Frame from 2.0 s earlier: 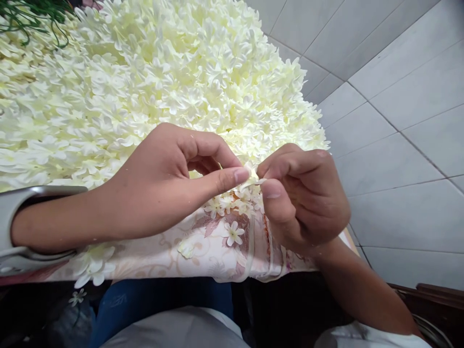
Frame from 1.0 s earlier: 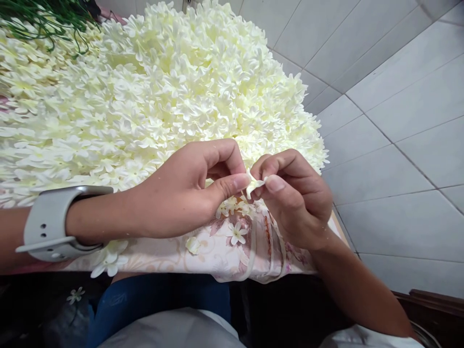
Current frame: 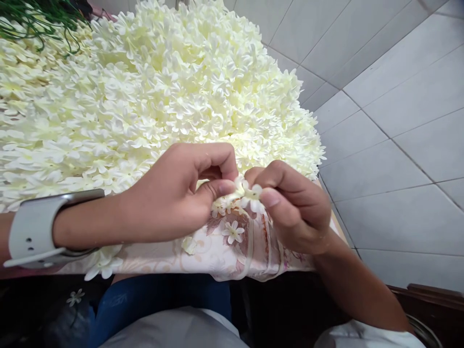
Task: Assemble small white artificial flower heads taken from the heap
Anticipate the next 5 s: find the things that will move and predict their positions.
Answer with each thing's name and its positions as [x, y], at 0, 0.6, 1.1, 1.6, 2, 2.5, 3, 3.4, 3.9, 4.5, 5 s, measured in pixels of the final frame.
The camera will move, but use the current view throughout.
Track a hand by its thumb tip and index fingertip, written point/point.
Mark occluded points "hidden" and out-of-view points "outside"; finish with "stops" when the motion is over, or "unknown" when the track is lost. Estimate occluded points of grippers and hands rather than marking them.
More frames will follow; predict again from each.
small stack of white artificial flower heads: [239, 189] [239, 158] [246, 167] [254, 176] [253, 180] [256, 178] [253, 176] [255, 181] [259, 200] [238, 156] [248, 176]
left hand: [235, 186]/[228, 196] [248, 163]/[235, 169] [258, 176]/[238, 178] [268, 193]/[246, 188] [263, 198]/[246, 192] [268, 195]/[246, 190] [269, 193]/[244, 187] [251, 195]/[244, 194] [251, 201]/[242, 205] [254, 170]/[237, 169] [258, 205]/[243, 189]
right hand: [260, 196]/[265, 210] [283, 137]/[296, 153] [243, 181]/[257, 168] [244, 199]/[261, 178] [239, 207]/[260, 180] [243, 201]/[272, 181] [252, 193]/[260, 188] [272, 181]/[269, 189] [278, 163]/[278, 175] [281, 147]/[284, 148] [237, 198]/[258, 177]

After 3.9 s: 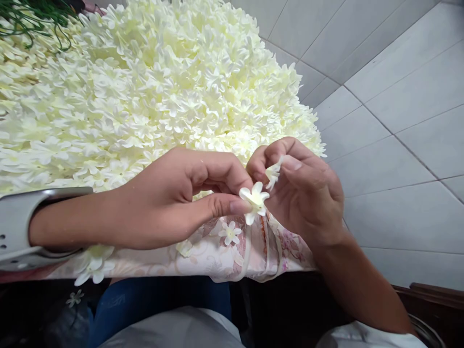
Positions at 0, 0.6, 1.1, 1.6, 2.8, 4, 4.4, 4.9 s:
small stack of white artificial flower heads: [254, 201] [233, 155] [243, 177] [251, 192] [251, 185] [252, 177] [250, 170] [241, 173]
left hand: [246, 202]/[236, 207] [249, 169]/[232, 169] [253, 207]/[237, 190] [256, 209]/[240, 205] [242, 198]/[244, 199] [255, 201]/[253, 190] [253, 173]/[236, 181] [248, 185]/[233, 187]
right hand: [274, 162]/[275, 174] [278, 145]/[281, 146] [232, 199]/[252, 178] [225, 233]/[253, 195] [247, 196]/[251, 198] [252, 185]/[254, 192] [266, 169]/[263, 175] [245, 174]/[253, 185]

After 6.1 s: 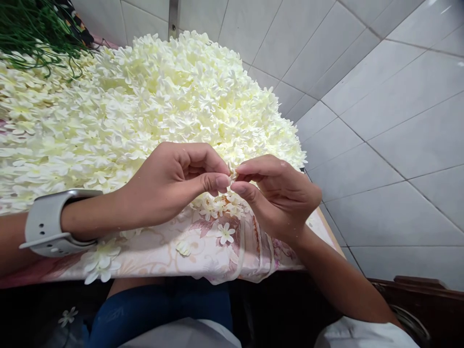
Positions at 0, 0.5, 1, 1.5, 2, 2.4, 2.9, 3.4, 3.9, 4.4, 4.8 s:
small stack of white artificial flower heads: [232, 177] [237, 182] [236, 181] [232, 180] [232, 187] [235, 193] [236, 193] [239, 200] [239, 200] [236, 191] [236, 187]
left hand: [238, 189]/[227, 186] [237, 191]/[230, 195] [231, 184]/[228, 194] [225, 183]/[225, 186] [225, 186]/[224, 193] [220, 191]/[223, 202] [221, 191]/[225, 202] [228, 198]/[227, 210] [230, 198]/[226, 209] [231, 194]/[228, 206] [227, 188]/[226, 198]
right hand: [227, 190]/[237, 178] [228, 196]/[242, 183] [239, 187]/[240, 185] [231, 186]/[233, 185] [223, 200]/[234, 198] [228, 206]/[238, 203] [226, 208]/[242, 202] [228, 216]/[245, 198] [230, 210]/[244, 198] [233, 199]/[234, 203] [247, 188]/[253, 192]

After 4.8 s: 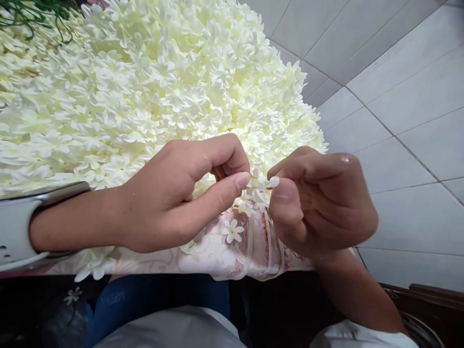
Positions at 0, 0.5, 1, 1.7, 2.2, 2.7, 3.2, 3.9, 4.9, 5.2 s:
small stack of white artificial flower heads: [253, 181] [251, 177] [246, 151] [243, 164] [250, 171] [251, 172] [247, 151] [249, 175] [258, 180] [256, 185]
left hand: [243, 182]/[241, 195] [245, 173]/[236, 190] [244, 151]/[232, 166] [240, 163]/[230, 178] [242, 177]/[233, 188] [239, 174]/[235, 185] [234, 158]/[227, 169] [242, 175]/[235, 185] [251, 187]/[245, 203] [247, 190]/[242, 205]
right hand: [266, 182]/[277, 189] [273, 173]/[278, 183] [293, 142]/[293, 157] [287, 154]/[286, 161] [238, 191]/[256, 179] [262, 174]/[267, 177] [293, 131]/[299, 137] [244, 188]/[261, 169] [247, 193]/[260, 179] [247, 194]/[262, 187]

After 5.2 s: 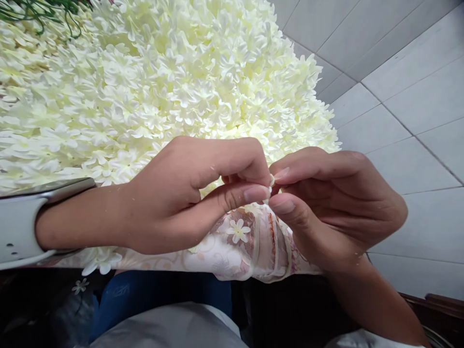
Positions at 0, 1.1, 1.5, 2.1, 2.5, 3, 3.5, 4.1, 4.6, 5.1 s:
small stack of white artificial flower heads: [270, 185] [266, 191] [270, 182] [260, 168] [269, 183] [269, 150] [270, 165] [266, 198] [264, 199] [261, 201]
left hand: [259, 189]/[254, 204] [259, 190]/[252, 205] [273, 202]/[256, 212] [254, 164]/[247, 185] [260, 184]/[251, 194] [259, 154]/[246, 172] [260, 167]/[247, 167] [256, 197]/[249, 204] [244, 241]/[229, 220] [270, 236]/[241, 221]
right hand: [259, 194]/[276, 186] [264, 210]/[272, 184] [258, 206]/[286, 191] [288, 169]/[296, 171] [255, 198]/[272, 195] [311, 129]/[316, 148] [266, 178]/[271, 175] [254, 202]/[273, 208] unknown

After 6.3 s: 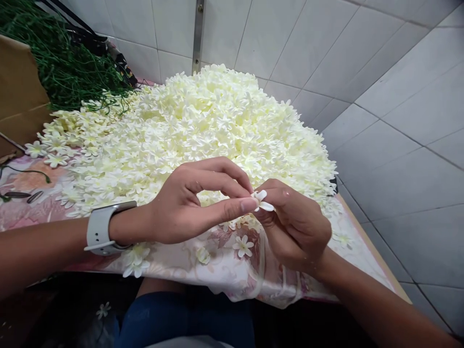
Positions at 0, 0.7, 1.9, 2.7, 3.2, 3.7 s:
small stack of white artificial flower heads: [260, 200] [261, 195] [257, 201] [253, 193] [232, 160] hidden
left hand: [255, 207]/[253, 213] [254, 202]/[253, 204] [251, 203]/[249, 218] [248, 193]/[244, 196] [237, 154]/[225, 165] [206, 113]/[204, 94]
right hand: [251, 207]/[251, 213] [254, 208]/[262, 216] [248, 214]/[256, 216] [240, 207]/[249, 203] [257, 186]/[264, 195] [270, 170]/[267, 164]

